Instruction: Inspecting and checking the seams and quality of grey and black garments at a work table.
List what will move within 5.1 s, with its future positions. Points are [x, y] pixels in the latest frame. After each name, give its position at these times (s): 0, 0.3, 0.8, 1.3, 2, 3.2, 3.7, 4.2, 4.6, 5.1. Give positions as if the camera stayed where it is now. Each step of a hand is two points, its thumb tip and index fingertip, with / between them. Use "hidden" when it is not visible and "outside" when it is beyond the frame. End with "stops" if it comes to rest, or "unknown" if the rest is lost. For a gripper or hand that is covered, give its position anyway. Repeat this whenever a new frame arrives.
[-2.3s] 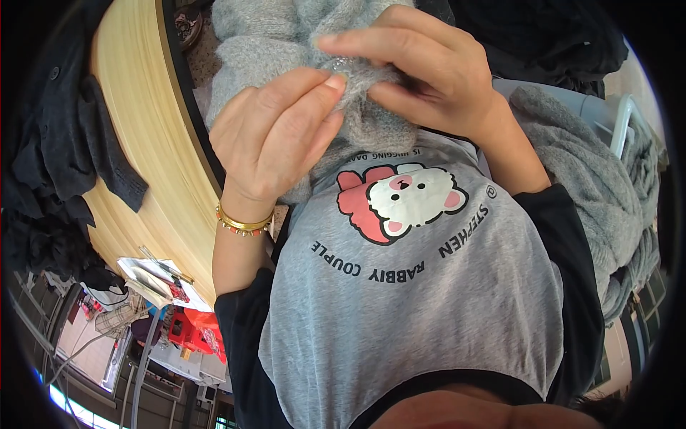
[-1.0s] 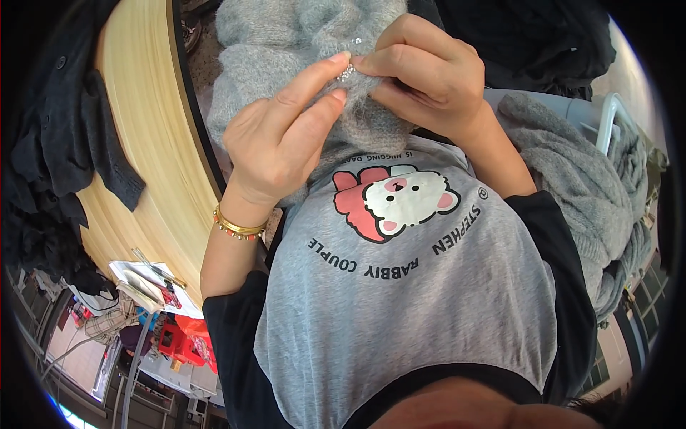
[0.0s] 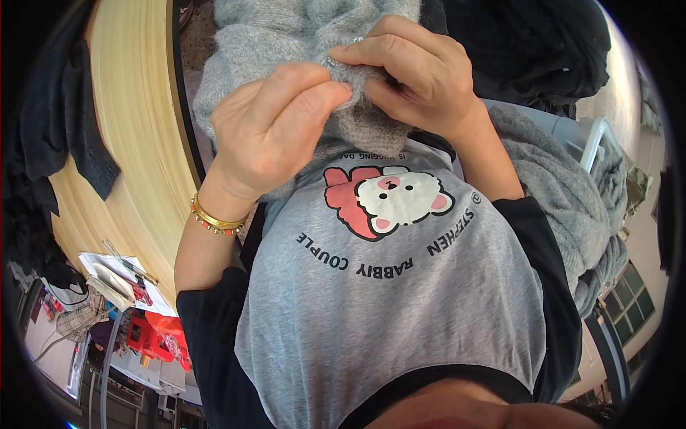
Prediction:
fuzzy light grey cardigan: [300, 56] [296, 53] [315, 70] [315, 70] [317, 61] outside hidden hidden hidden hidden
dark charcoal buttoned cardigan: [54, 107] [54, 107] [54, 107] [54, 107] [54, 107] [54, 107] [54, 107] hidden [141, 43] outside
left hand: [321, 97]/[341, 87] [319, 97]/[336, 78] [318, 87]/[360, 52] [338, 97]/[367, 61] [325, 102]/[365, 70] [173, 56]/[178, 37] [98, 64]/[66, 57] [127, 61]/[116, 43] [166, 73]/[171, 43] unknown
right hand: [372, 71]/[339, 50] [358, 64]/[338, 53] [390, 75]/[373, 58] [394, 85]/[387, 66] [399, 101]/[390, 83] unknown

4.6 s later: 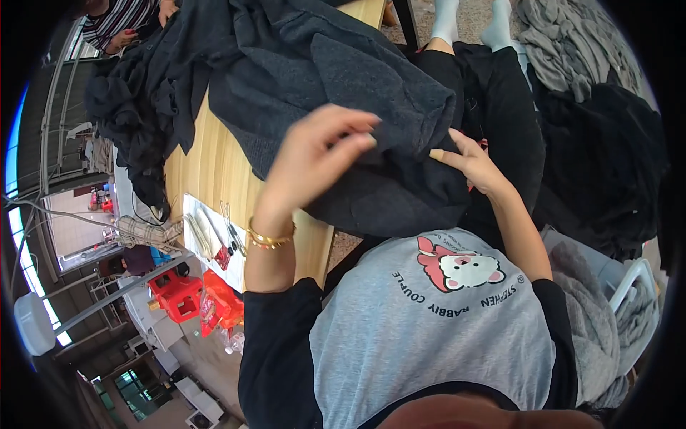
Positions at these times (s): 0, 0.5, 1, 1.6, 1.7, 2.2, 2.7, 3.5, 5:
dark charcoal buttoned cardigan: [348, 107] [414, 85] [401, 75] [375, 118] [379, 117] [467, 124] [501, 146] [427, 127] [400, 96]
left hand: [366, 144]/[373, 126] [233, 9]/outside [251, 42]/[256, 35] [262, 67]/[267, 56] [269, 59]/[272, 47] [181, 30]/[188, 20] [490, 64]/[490, 50] [485, 171]/[491, 130] [469, 171]/[475, 154]
right hand: [437, 151]/[429, 134] [629, 178]/[624, 161] [553, 173]/[551, 163] [559, 187]/[556, 178] [558, 187]/[556, 178] [635, 173]/[633, 162] [548, 211]/[544, 188] [507, 171]/[505, 153] [492, 181]/[490, 154]

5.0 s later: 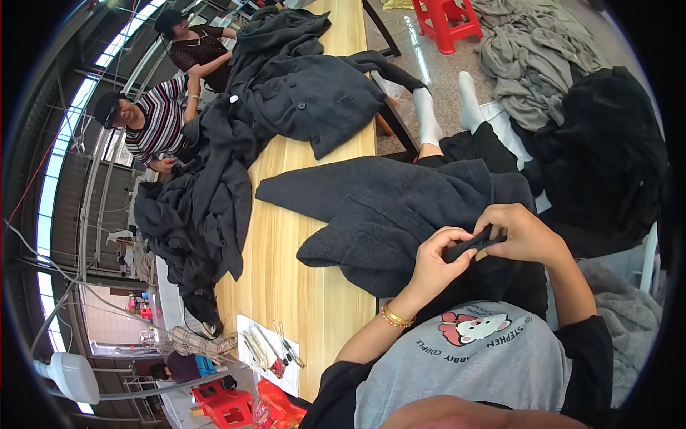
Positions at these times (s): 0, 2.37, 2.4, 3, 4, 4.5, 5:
dark charcoal buttoned cardigan: [402, 214] [452, 233] [453, 232] [450, 242] [448, 241] [474, 221] [458, 220]
left hand: [470, 252]/[471, 237] [415, 199]/[421, 192] [419, 197]/[425, 191] [465, 222]/[464, 205] [471, 223]/[465, 212] [479, 194]/[476, 188] [422, 242]/[416, 238]
right hand: [489, 254]/[481, 233] [568, 197]/[554, 182] [565, 202]/[551, 188] [487, 225]/[477, 217] [481, 226]/[477, 205] [548, 207]/[535, 181] [567, 200]/[556, 183]

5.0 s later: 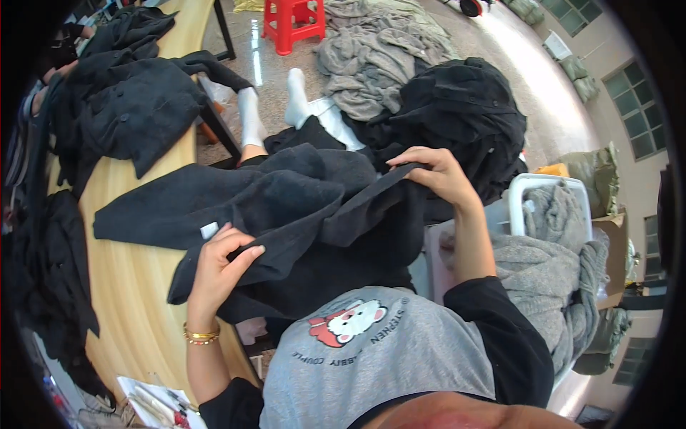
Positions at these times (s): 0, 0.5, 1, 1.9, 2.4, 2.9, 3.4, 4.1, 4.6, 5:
dark charcoal buttoned cardigan: [289, 220] [260, 213] [264, 210] [274, 207] [280, 206] [297, 194] [299, 193] [300, 195] [299, 206] [306, 197]
left hand: [257, 252]/[250, 249] [327, 223]/[320, 216] [314, 247]/[311, 231] [290, 238]/[282, 223] [296, 239]/[285, 223] [308, 241]/[304, 231] [309, 230]/[308, 222] [294, 215]/[293, 209] [252, 247]/[251, 245] [294, 233]/[289, 233]
right hand: [409, 178]/[394, 164] [344, 251]/[341, 248] [334, 243]/[327, 239] [311, 245]/[304, 232] [313, 247]/[303, 229] [324, 248]/[323, 222] [327, 238]/[331, 217] [343, 232]/[336, 215] [382, 203]/[375, 191] [354, 264]/[335, 258]

